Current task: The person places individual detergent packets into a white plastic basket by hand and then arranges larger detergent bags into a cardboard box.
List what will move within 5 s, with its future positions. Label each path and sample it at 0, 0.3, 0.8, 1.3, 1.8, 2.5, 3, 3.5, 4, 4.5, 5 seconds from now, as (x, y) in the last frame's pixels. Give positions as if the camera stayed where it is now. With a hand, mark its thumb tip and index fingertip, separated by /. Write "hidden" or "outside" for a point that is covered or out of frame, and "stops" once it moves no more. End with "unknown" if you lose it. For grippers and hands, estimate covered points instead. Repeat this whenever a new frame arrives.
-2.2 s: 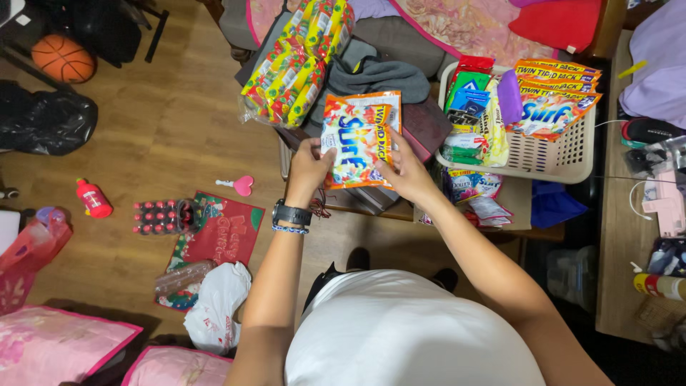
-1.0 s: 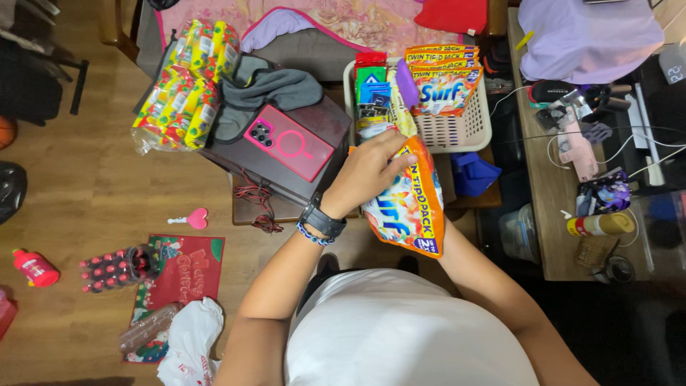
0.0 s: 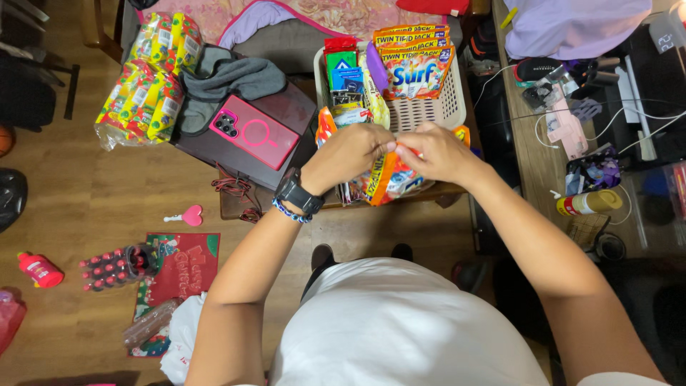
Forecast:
orange Surf detergent packet: (413, 172) (422, 153) (429, 162) (429, 181) (432, 180) (434, 185) (448, 181) (444, 181) (430, 185) (449, 183) (469, 183)
orange Surf detergent packet: (356, 161) (366, 163) (363, 172) (378, 196) (370, 185) (386, 199) (379, 194) (388, 199) (385, 200) (403, 195) (431, 206)
left hand: (394, 147)/(389, 148) (395, 128)/(389, 135) (396, 168)/(391, 166) (399, 174)/(399, 179) (391, 179)/(398, 173) (407, 174)/(404, 168) (403, 196)/(410, 188) (401, 185)/(410, 176) (406, 198)/(408, 181) (421, 184)/(416, 176) (448, 203)/(445, 183)
right hand: (398, 152)/(404, 152) (401, 136)/(409, 139) (402, 173)/(420, 164) (418, 179)/(415, 175) (409, 197)/(408, 175) (424, 183)/(418, 174) (422, 200)/(422, 188) (425, 187)/(421, 176) (416, 202)/(417, 181) (429, 183)/(433, 180) (460, 205)/(455, 182)

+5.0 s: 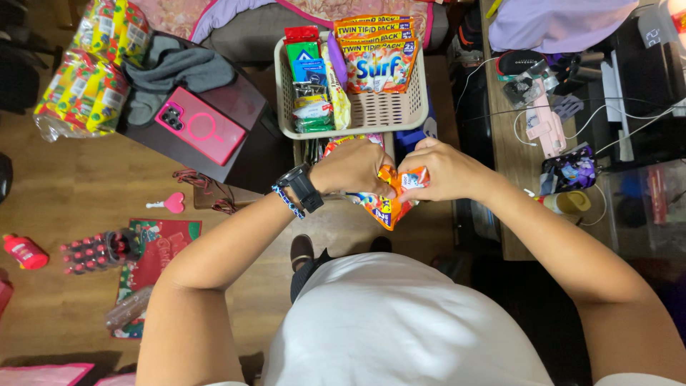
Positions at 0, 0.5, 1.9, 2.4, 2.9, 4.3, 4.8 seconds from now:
orange Surf detergent packet: (416, 179) (425, 186) (409, 187) (418, 180) (423, 185) (416, 191) (429, 140)
orange Surf detergent packet: (377, 202) (387, 196) (377, 188) (378, 185) (370, 181) (390, 185) (356, 164)
left hand: (391, 199)/(392, 179) (397, 191)/(394, 180) (375, 181)/(386, 175) (390, 209)/(389, 183) (391, 186)/(390, 178) (415, 182)/(412, 179) (376, 164)/(379, 129)
right hand: (407, 201)/(404, 178) (418, 190)/(409, 183) (401, 189)/(401, 182) (405, 197)/(408, 180) (402, 192)/(404, 186) (444, 166)/(400, 163) (444, 144)/(429, 124)

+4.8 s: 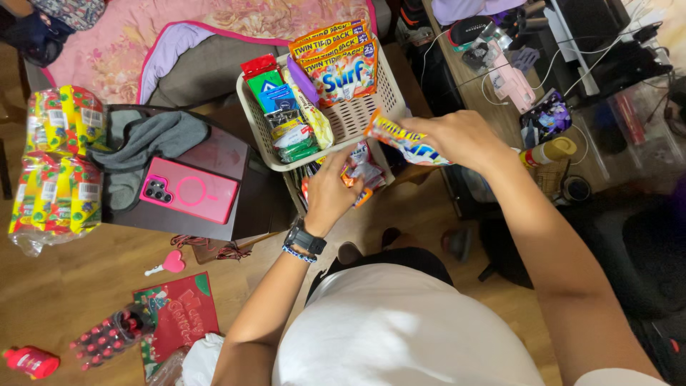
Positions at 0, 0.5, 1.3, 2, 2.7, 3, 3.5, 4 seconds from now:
orange Surf detergent packet: (409, 143) (404, 128) (354, 89) (358, 83) stops
orange Surf detergent packet: (345, 184) (341, 140) (285, 130) (346, 86) (369, 102) (367, 104) (365, 101) (363, 107)
left hand: (365, 178)/(358, 145) (361, 125)/(369, 110) (317, 99)/(318, 95) (349, 59)/(328, 46) (351, 106)/(346, 88) (333, 112)/(336, 93) (372, 123)/(365, 113) (362, 112)/(367, 113)
right hand: (424, 141)/(403, 125) (414, 121)/(397, 106) (374, 72)/(365, 72) (379, 105)/(359, 75) (389, 102)/(391, 97) (387, 100)/(384, 88) (398, 102)/(403, 72) (406, 125)/(403, 89)

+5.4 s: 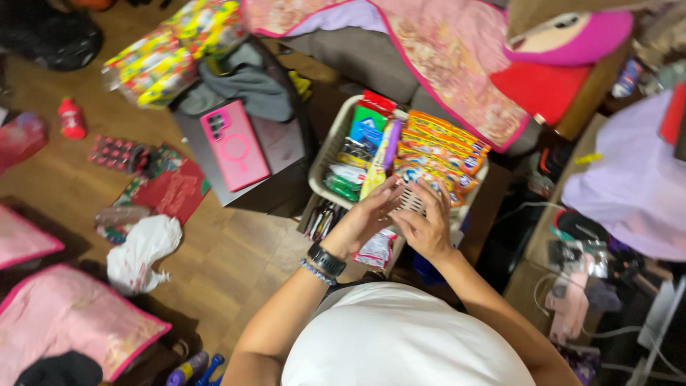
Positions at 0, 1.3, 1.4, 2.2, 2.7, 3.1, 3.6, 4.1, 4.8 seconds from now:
left hand: (387, 193)/(394, 178) outside/(82, 375) (122, 382)/(77, 369) (54, 304)/(24, 298) (7, 308)/outside (10, 319)/outside outside outside outside
right hand: (396, 216)/(400, 213) (128, 344)/(74, 360) (116, 344)/(64, 352) (9, 268)/outside (17, 255)/(8, 258) outside (1, 308)/outside (12, 303)/outside outside/(4, 306)

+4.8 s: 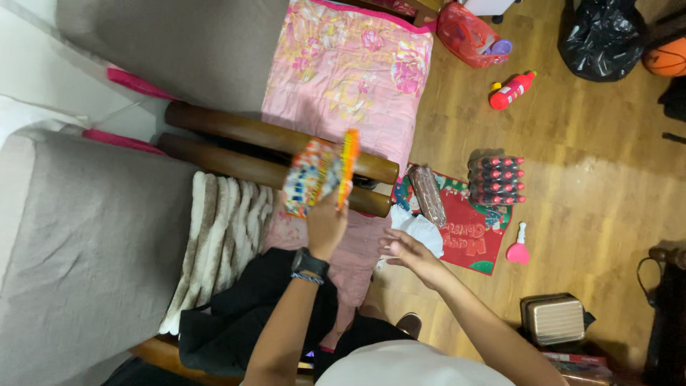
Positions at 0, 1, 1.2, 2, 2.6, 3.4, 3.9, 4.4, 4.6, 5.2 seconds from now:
strip of Surf detergent packets: (319, 175) (497, 254) (521, 262) (498, 307) (471, 328) outside outside outside outside outside
left hand: (345, 201)/(343, 186) (429, 212)/(437, 212) (453, 229)/(461, 229) (514, 315)/(552, 295) (509, 340)/(545, 373) outside outside outside outside outside
right hand: (394, 245)/(384, 232) (514, 269)/(506, 243) (540, 281)/(527, 254) (487, 300)/(472, 290) (453, 320)/(448, 301) outside outside outside outside outside

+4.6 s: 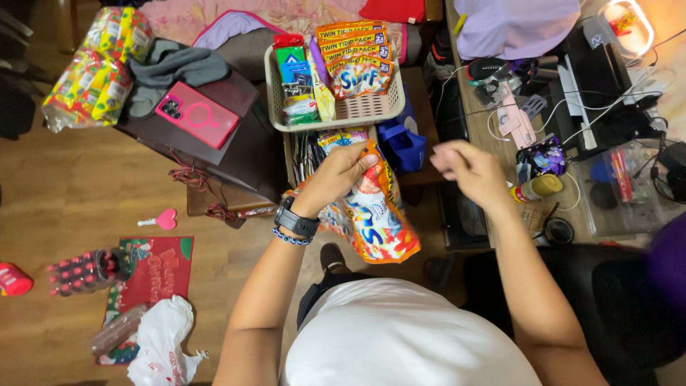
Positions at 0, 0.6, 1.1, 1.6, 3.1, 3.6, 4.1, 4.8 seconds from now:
strip of Surf detergent packets: (372, 209) (359, 184) (371, 161) (388, 153) (402, 155) (393, 152) (399, 154) (390, 152)
left hand: (378, 155)/(370, 160) (349, 130)/(344, 140) (370, 110)/(369, 117) (381, 99)/(383, 111) (391, 141)/(378, 140) (385, 127)/(383, 132) (387, 147)/(384, 139) (381, 136)/(382, 137)
right hand: (448, 153)/(439, 151) (368, 135)/(370, 134) (381, 120)/(385, 119) (390, 101)/(398, 102) (394, 139)/(391, 125) (393, 127)/(394, 118) (393, 140)/(394, 131) (394, 132)/(394, 128)

